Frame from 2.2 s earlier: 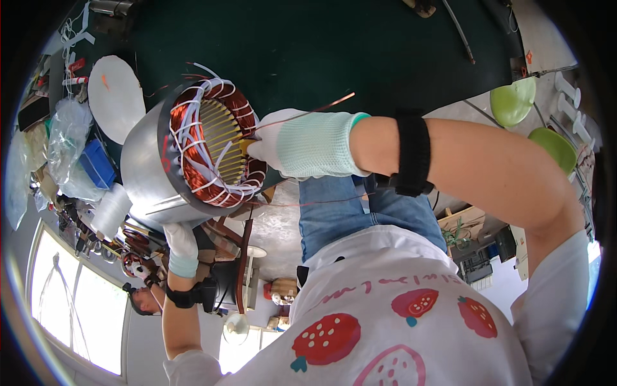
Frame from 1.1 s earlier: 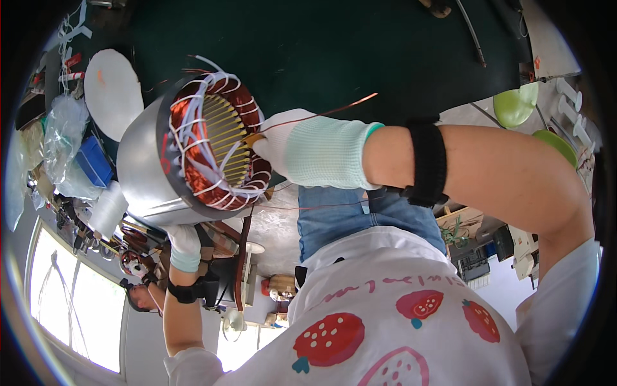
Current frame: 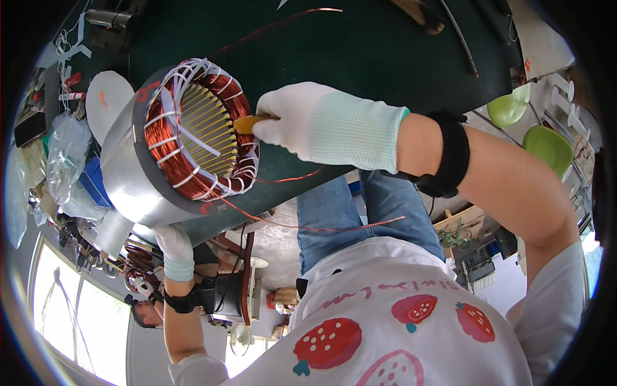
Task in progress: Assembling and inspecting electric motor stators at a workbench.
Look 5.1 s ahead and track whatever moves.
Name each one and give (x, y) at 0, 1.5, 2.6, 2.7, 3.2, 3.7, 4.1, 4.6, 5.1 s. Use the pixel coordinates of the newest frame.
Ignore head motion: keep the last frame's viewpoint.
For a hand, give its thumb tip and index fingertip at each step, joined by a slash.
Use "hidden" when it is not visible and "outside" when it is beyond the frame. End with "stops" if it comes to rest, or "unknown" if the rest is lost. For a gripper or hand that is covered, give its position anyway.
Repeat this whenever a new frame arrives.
copper-wound motor stator: (179, 145) (178, 143) (190, 158) (191, 159) hidden hidden hidden (170, 136) (171, 139)
flat yellow plastic stick: (250, 124) (231, 122) (239, 127) (238, 128) (245, 132) (243, 136) (244, 140) (229, 110) (229, 111)
left hand: (147, 219)/(151, 190) (138, 217)/(145, 193) (165, 196)/(164, 177) (166, 195)/(165, 177) unknown
right hand: (261, 128)/(273, 132) (253, 129)/(266, 124) (280, 138)/(293, 140) (284, 138)/(296, 140) (269, 135)/(281, 134) (276, 144)/(282, 145) (279, 151)/(281, 141) (244, 108)/(265, 111) (242, 109)/(267, 117)

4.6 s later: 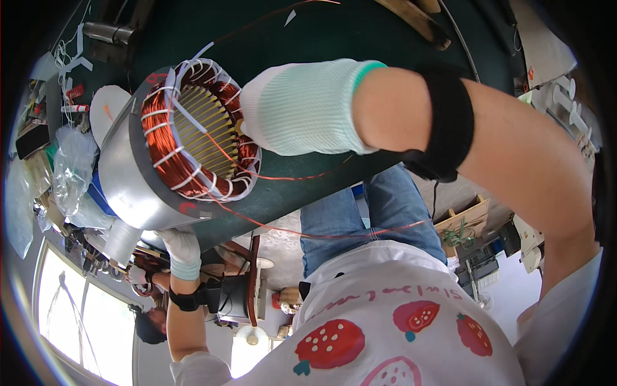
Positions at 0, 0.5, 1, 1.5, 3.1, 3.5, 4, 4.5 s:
copper-wound motor stator: (178, 147) (178, 148) (179, 148) (173, 138) (161, 126) (161, 127) (163, 126) (156, 115)
flat yellow plastic stick: (240, 126) (240, 127) (239, 119) (236, 107) (225, 100) (222, 91) (220, 90) (248, 63)
left hand: (147, 235)/(155, 199) (154, 223)/(164, 193) (160, 224)/(159, 198) (138, 211)/(148, 189) (121, 218)/(125, 182) (119, 218)/(125, 182) (119, 218)/(131, 181) (105, 204)/(109, 169)
right hand: (255, 126)/(275, 127) (254, 126)/(277, 131) (272, 133)/(275, 125) (274, 128)/(267, 116) (249, 117)/(263, 108) (250, 111)/(255, 104) (248, 107)/(251, 104) (254, 66)/(270, 78)

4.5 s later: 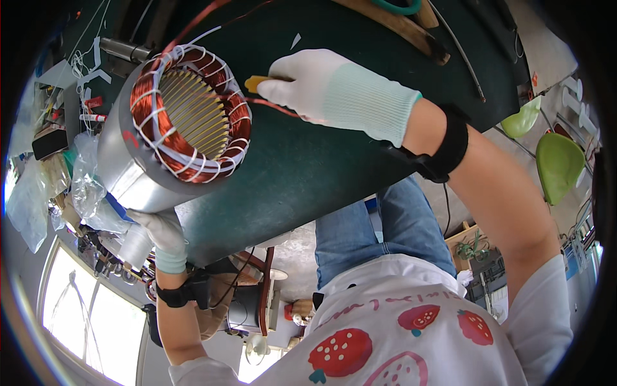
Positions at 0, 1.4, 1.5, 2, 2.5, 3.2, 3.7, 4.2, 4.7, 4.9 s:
copper-wound motor stator: (174, 129) (219, 165) (231, 175) (246, 197) (258, 202) (299, 228) (279, 210) (276, 219) (273, 230) (273, 230)
flat yellow plastic stick: (258, 84) (285, 132) (291, 138) (320, 149) (326, 146) (256, 166) (393, 117) (368, 149) (288, 143) (285, 152)
left hand: (123, 210)/(128, 178) (190, 232)/(182, 206) (206, 236)/(199, 213) (189, 235)/(198, 205) (223, 248)/(209, 223) (271, 244)/(273, 229) (254, 246)/(230, 233) unknown
right hand: (264, 87)/(280, 98) (277, 146)/(300, 145) (283, 153)/(306, 150) (312, 160)/(319, 155) (317, 157)/(318, 152) (255, 195)/(256, 167) (360, 114)/(352, 98) (364, 161)/(353, 147) (288, 164)/(286, 152) (291, 162)/(283, 152)

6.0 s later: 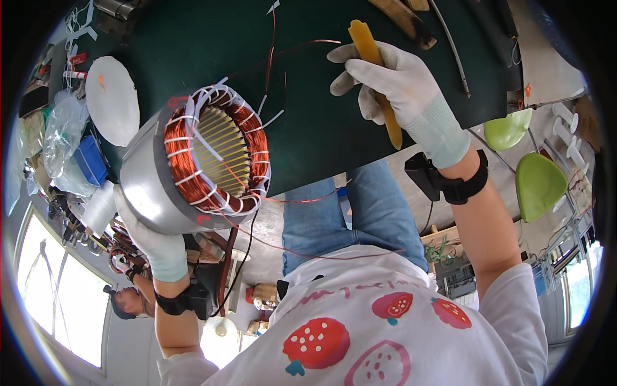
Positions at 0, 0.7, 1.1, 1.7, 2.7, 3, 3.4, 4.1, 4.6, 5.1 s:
copper-wound motor stator: (195, 161) (204, 176) (210, 183) (207, 179) (211, 178) (211, 180) (213, 181) (211, 182) stops
flat yellow plastic stick: (377, 82) (365, 67) (343, 35) (359, 24) stops
yellow-handled needle-nose pliers: hidden hidden hidden hidden hidden hidden hidden (396, 70) (416, 59) (400, 167)
left hand: (144, 198)/(123, 179) (192, 212)/(130, 212) (169, 215)/(145, 196) (137, 192)/(157, 167) (147, 188)/(161, 164) (148, 192)/(163, 166) (149, 191)/(168, 164) (157, 213)/(141, 191) (152, 211)/(133, 190) (171, 208)/(128, 193)
right hand: (355, 64)/(339, 60) (346, 73)/(333, 71) (339, 82)/(344, 22) outside unknown

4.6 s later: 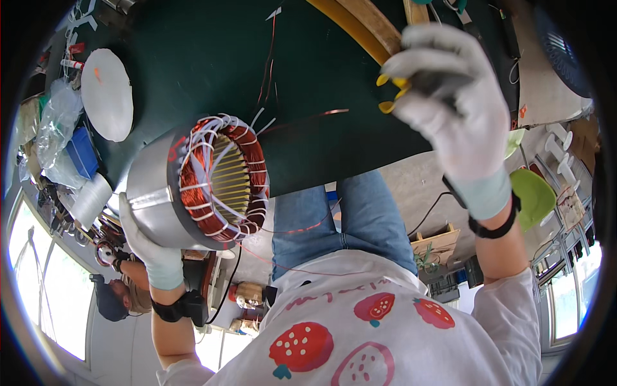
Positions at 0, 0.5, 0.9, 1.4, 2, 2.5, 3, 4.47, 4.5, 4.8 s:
copper-wound motor stator: (196, 183) (198, 183) (200, 187) (202, 191) (206, 197) (206, 200) (204, 199) (198, 184) (199, 184) (202, 179)
yellow-handled needle-nose pliers: (415, 89) (388, 184) (338, 131) (300, 197) (303, 199) (299, 193) (296, 192) outside stops
left hand: (142, 210)/(124, 187) (160, 209)/(119, 190) (157, 213)/(123, 195) (175, 218)/(125, 203) (184, 226)/(129, 216) (184, 227)/(129, 218) (181, 224)/(124, 214) (148, 208)/(119, 189) (146, 208)/(118, 188) (166, 204)/(129, 186)
right hand: (398, 93)/(397, 68) (381, 213)/(364, 180) (347, 155)/(339, 122) (304, 216)/(318, 211) (301, 218)/(318, 222) (305, 218)/(321, 215) (314, 216)/(323, 200) (439, 53)/(418, 33) (449, 59)/(429, 35) (321, 199)/(297, 184)

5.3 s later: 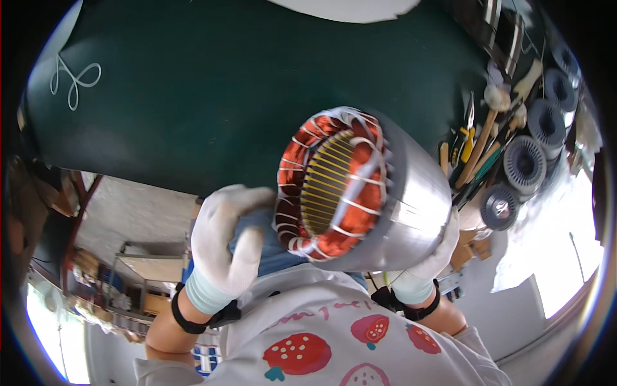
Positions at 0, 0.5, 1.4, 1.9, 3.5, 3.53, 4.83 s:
copper-wound motor stator: (362, 190) (378, 197) (329, 209) (361, 242) (237, 336) (234, 337) (169, 336)
left hand: (260, 228)/(261, 196) (253, 197)/(264, 188) (283, 221)/(289, 215) (375, 270)/(354, 243) (238, 334)/(238, 331) (236, 335)/(236, 330) (185, 331)/(183, 327)
right hand: (405, 220)/(433, 194) (470, 208)/(438, 176) (345, 220)/(333, 230) (382, 232)/(363, 214) (230, 341)/(232, 339) (227, 341)/(229, 339) (176, 339)/(172, 335)

